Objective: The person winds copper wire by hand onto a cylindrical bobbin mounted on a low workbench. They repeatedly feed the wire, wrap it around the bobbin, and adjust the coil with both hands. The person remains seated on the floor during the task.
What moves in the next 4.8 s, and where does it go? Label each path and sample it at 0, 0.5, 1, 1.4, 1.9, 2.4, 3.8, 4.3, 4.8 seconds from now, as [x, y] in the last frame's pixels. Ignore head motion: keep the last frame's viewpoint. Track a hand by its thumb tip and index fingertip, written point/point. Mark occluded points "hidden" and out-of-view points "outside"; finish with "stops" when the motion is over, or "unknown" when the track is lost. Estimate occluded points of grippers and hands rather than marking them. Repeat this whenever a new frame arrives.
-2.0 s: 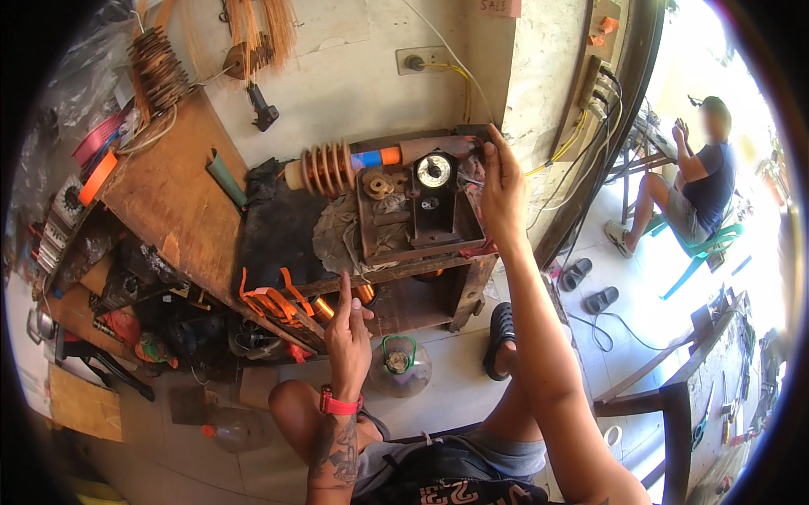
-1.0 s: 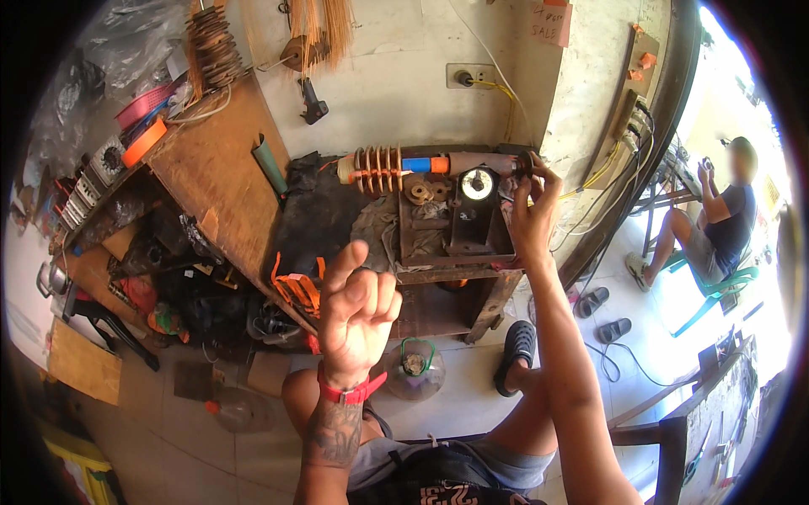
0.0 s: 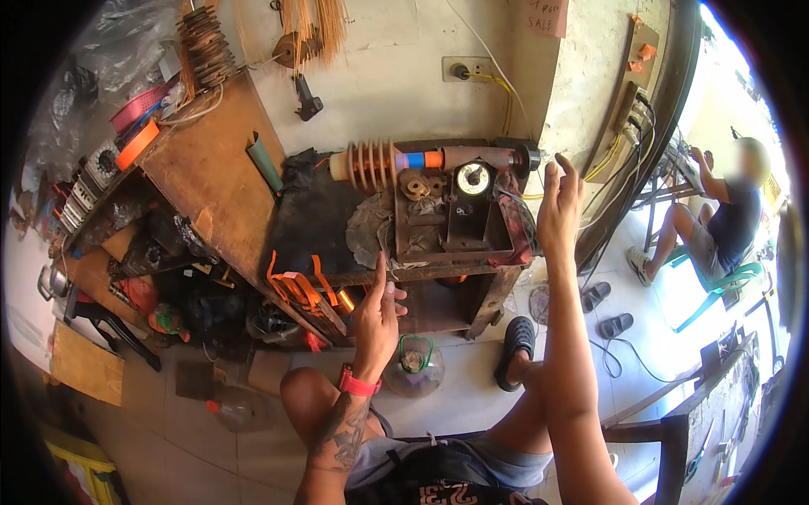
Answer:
thin copper wire: [382, 250] [385, 257] [382, 259] [381, 258] [388, 272] [393, 274] [391, 261] [391, 256] [394, 255]
left hand: [391, 287]/[380, 253] [393, 292]/[381, 262] [388, 293]/[380, 262] [389, 293]/[380, 262] [378, 298]/[385, 266] [401, 311]/[400, 275] [400, 295]/[391, 263] stops
right hand: [550, 168]/[558, 158] [536, 168]/[545, 159] [517, 165]/[533, 147] [528, 163]/[529, 145] [528, 162]/[526, 145] [529, 168]/[536, 153] [524, 163]/[535, 147] [526, 161]/[528, 143] [456, 195]/[466, 180]

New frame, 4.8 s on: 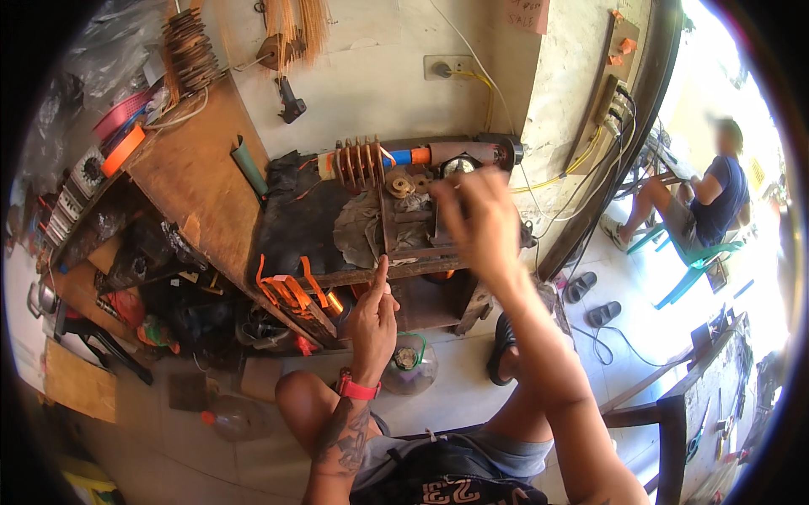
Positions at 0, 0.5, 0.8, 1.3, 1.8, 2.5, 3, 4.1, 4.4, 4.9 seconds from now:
thin copper wire: [383, 252] [409, 263] [392, 251] [396, 233] [392, 227] [384, 218] [388, 221] [390, 218] [387, 216] [382, 216]
left hand: [387, 292]/[382, 258] [392, 275]/[400, 261] [386, 255]/[384, 252] [386, 242]/[387, 236] [385, 233]/[383, 226] [376, 232]/[376, 221] [379, 231]/[376, 222] [384, 230]/[383, 224] [378, 225]/[376, 215] [370, 221]/[376, 216]
right hand: [443, 190]/[452, 175] [421, 285]/[425, 279] [424, 233]/[430, 224] [407, 241]/[415, 225] [404, 234]/[403, 218] [396, 232]/[398, 215] [395, 236]/[393, 216] [401, 232]/[404, 213] [396, 233]/[399, 214] [395, 229]/[398, 218]

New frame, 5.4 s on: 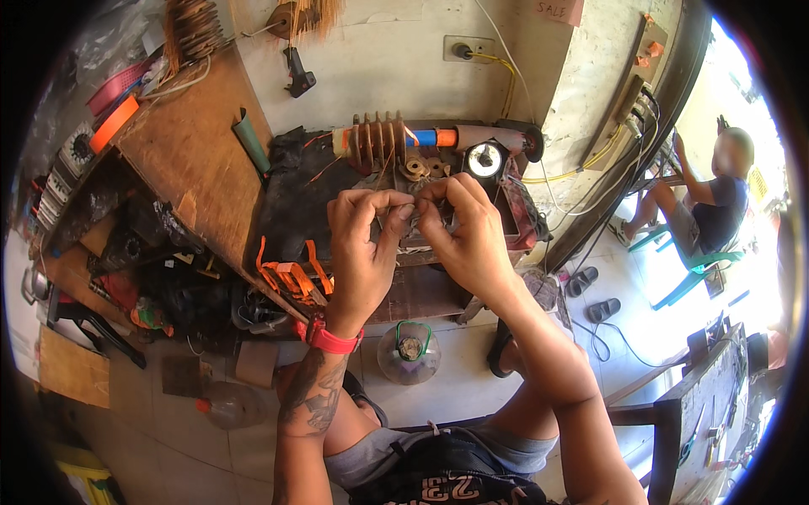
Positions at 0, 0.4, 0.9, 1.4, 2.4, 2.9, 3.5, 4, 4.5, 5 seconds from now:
thin copper wire: [415, 199] [418, 198] [442, 170] [414, 211] [401, 153] [407, 157] [427, 144] [431, 275] [352, 160] [359, 214]
left hand: [404, 210]/[402, 200] [399, 209]/[399, 197] [419, 243]/[417, 219] [396, 146]/[404, 151] [401, 117]/[395, 106] [399, 135]/[396, 124] [394, 148]/[398, 133] [427, 290]/[444, 262] [321, 102]/[317, 98] [344, 194]/[349, 203]
right hand: [423, 213]/[428, 200] [432, 209]/[438, 200] [450, 171]/[436, 178] [446, 248]/[449, 246] [409, 170]/[413, 167] [413, 177]/[418, 173] [454, 151]/[461, 138] [434, 279]/[452, 213] [385, 230]/[382, 227] [380, 250]/[377, 250]

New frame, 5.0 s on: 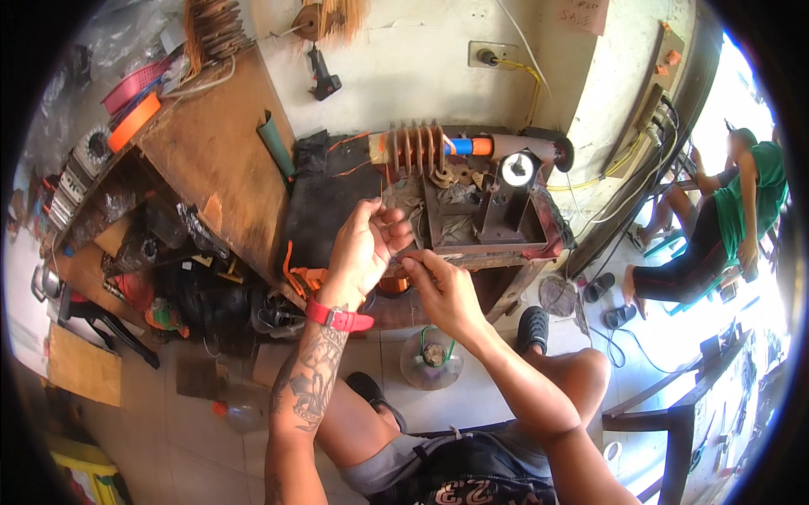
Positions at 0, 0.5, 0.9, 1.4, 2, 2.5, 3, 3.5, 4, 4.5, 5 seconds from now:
thin copper wire: [391, 221] [384, 194] [396, 177] [405, 181] [393, 248] [392, 251] [393, 249] [390, 249] [391, 250] [404, 222] [452, 196]
left hand: [375, 200]/[379, 209] [372, 192]/[385, 195] [380, 182]/[378, 167] [376, 166]/[377, 138] [403, 284]/[392, 253] [400, 285]/[388, 255] [403, 284]/[388, 254] [397, 285]/[387, 253] [395, 288]/[391, 257] [394, 278]/[396, 223] [426, 242]/[434, 198]
right hand: [413, 257]/[409, 257] [386, 200]/[385, 195] [407, 193]/[411, 186] [420, 191]/[426, 184] [574, 152]/[572, 154] [574, 155]/[572, 147] [558, 158]/[567, 142] [564, 155]/[563, 134] [566, 148]/[561, 133] [567, 129]/[557, 133] [565, 100]/[559, 115]

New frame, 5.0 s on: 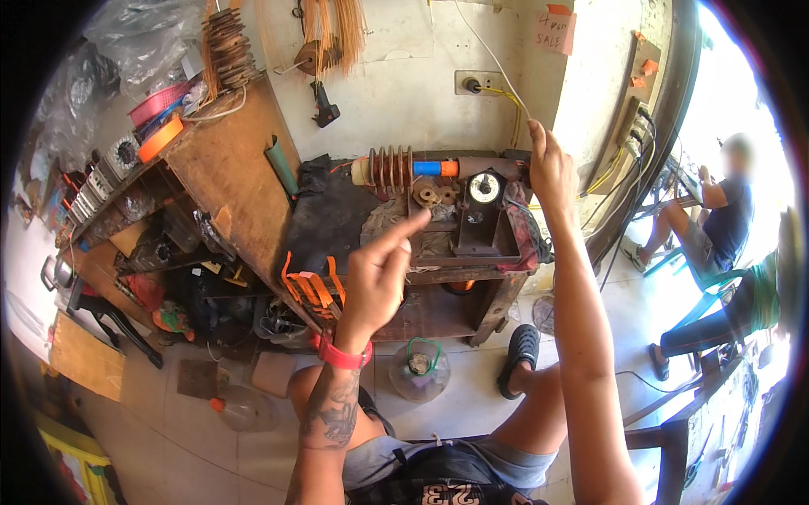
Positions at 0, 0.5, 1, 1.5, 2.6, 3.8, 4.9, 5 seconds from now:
thin copper wire: [422, 212] [385, 263] [389, 265] [387, 265] [396, 279] [394, 260] stops
left hand: [399, 252]/[407, 214] [393, 295]/[382, 265] [396, 297]/[387, 267] [395, 297]/[386, 267] [387, 303]/[396, 273] [401, 293]/[392, 263] [402, 301]/[393, 270] [401, 301]/[393, 271]
right hand: [533, 121]/[533, 136] [566, 174]/[562, 177] [561, 180]/[562, 178] [533, 177]/[543, 164] [534, 171]/[531, 158] [566, 147]/[554, 155] [533, 190]/[542, 179] [530, 189]/[540, 174]

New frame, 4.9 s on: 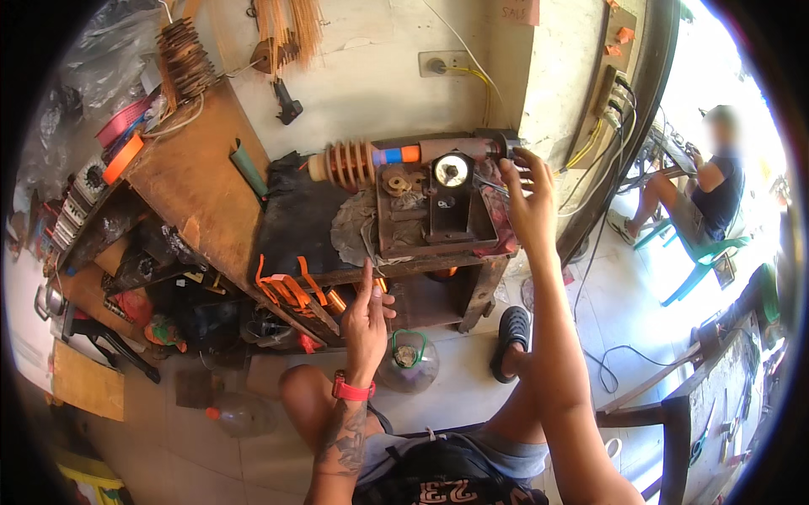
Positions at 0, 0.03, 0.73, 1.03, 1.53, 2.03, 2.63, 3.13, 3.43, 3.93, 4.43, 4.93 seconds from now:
left hand: [378, 290]/[366, 260] [377, 290]/[366, 260] [374, 285]/[364, 254] [370, 290]/[362, 257] [371, 291]/[370, 263] [380, 281]/[380, 247] [387, 290]/[377, 259] [387, 290]/[375, 258] [388, 289]/[376, 258] [384, 290]/[375, 258] [381, 288]/[375, 253] [382, 280]/[378, 245]
right hand: [506, 164]/[515, 152] [502, 163]/[513, 147] [505, 141]/[504, 128] [506, 137]/[505, 126] [509, 138]/[506, 126] [509, 132]/[510, 118] [515, 153]/[529, 136] [508, 153]/[522, 135] [498, 151]/[515, 132] [506, 146]/[507, 127] [504, 132]/[500, 124] [498, 130]/[496, 125]

